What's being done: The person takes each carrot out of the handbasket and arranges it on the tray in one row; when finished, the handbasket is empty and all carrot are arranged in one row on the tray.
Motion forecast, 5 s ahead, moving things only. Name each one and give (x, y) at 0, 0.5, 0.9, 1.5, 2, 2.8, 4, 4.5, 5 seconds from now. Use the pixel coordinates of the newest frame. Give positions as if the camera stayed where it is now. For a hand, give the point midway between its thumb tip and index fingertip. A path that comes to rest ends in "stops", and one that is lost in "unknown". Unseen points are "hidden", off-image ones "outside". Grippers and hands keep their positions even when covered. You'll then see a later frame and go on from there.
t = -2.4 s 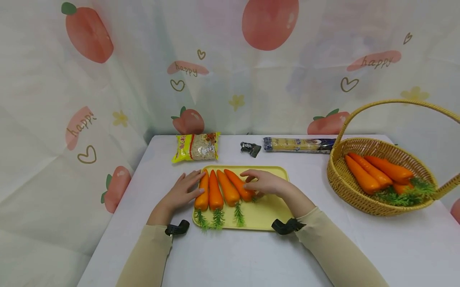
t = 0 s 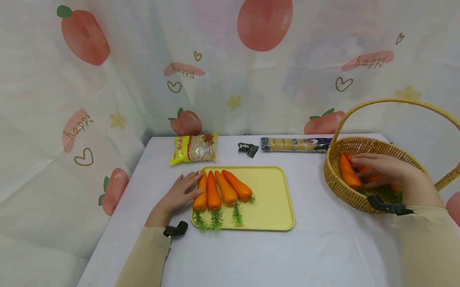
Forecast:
orange toy carrot: (349, 172) (343, 173) (343, 173) (343, 172) (343, 173) (357, 163) (281, 167) (256, 178) (250, 184)
right hand: (358, 160) (349, 163) unknown

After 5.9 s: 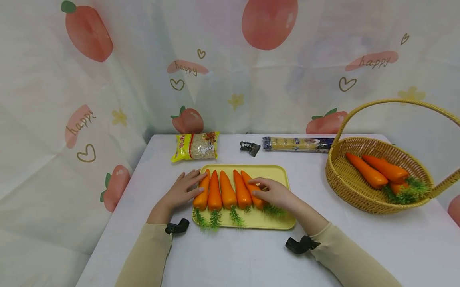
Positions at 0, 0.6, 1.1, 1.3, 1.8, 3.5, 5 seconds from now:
orange toy carrot: (387, 169) (387, 169) (387, 169) (387, 169) (387, 169) (387, 169) (376, 171)
right hand: (257, 187) (261, 184) (262, 185) (262, 186) (263, 185) (373, 149) (372, 156)

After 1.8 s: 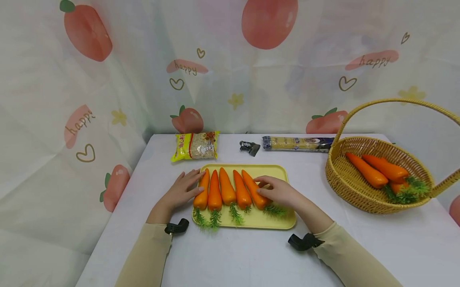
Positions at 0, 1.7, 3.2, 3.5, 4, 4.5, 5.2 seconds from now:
orange toy carrot: (368, 171) (368, 171) (368, 171) (368, 171) (358, 184) stops
orange toy carrot: (387, 168) (387, 168) (376, 170) (377, 172) (365, 172) stops
right hand: (263, 185) (373, 149) (372, 156) (367, 160) (359, 168) (356, 172) (359, 175)

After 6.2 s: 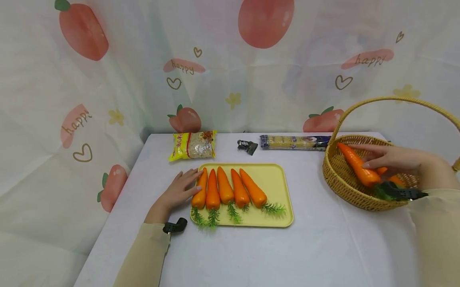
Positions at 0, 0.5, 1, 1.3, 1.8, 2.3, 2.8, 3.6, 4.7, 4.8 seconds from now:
orange toy carrot: (360, 166) (358, 161) (347, 158) (333, 162) (299, 170) (273, 182) (267, 186) stops
right hand: (362, 155) (360, 148) (351, 148) (336, 152) (302, 161) (276, 175) (271, 179) (269, 180) (279, 178) (282, 177)

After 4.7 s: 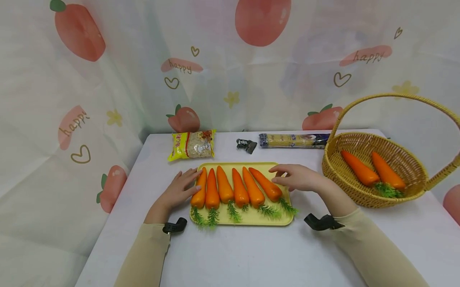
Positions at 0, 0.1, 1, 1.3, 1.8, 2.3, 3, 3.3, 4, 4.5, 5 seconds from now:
orange toy carrot: (361, 169) (361, 169) (361, 169) (361, 169) (361, 169) (361, 170) (360, 170) (360, 169) (363, 155) (366, 146) (368, 141)
right hand: (278, 176) (281, 175) (348, 152) (363, 154) (368, 160) (367, 163) (366, 166) (367, 165) (370, 150) (374, 141) (377, 134)

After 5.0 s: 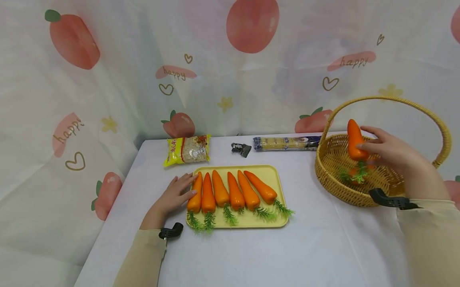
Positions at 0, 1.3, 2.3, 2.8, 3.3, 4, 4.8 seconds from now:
orange toy carrot: (356, 141) (308, 162) (271, 181) (267, 183) stops
right hand: (365, 134) (315, 157) (278, 177) (276, 179) (276, 178) (302, 163) (358, 147)

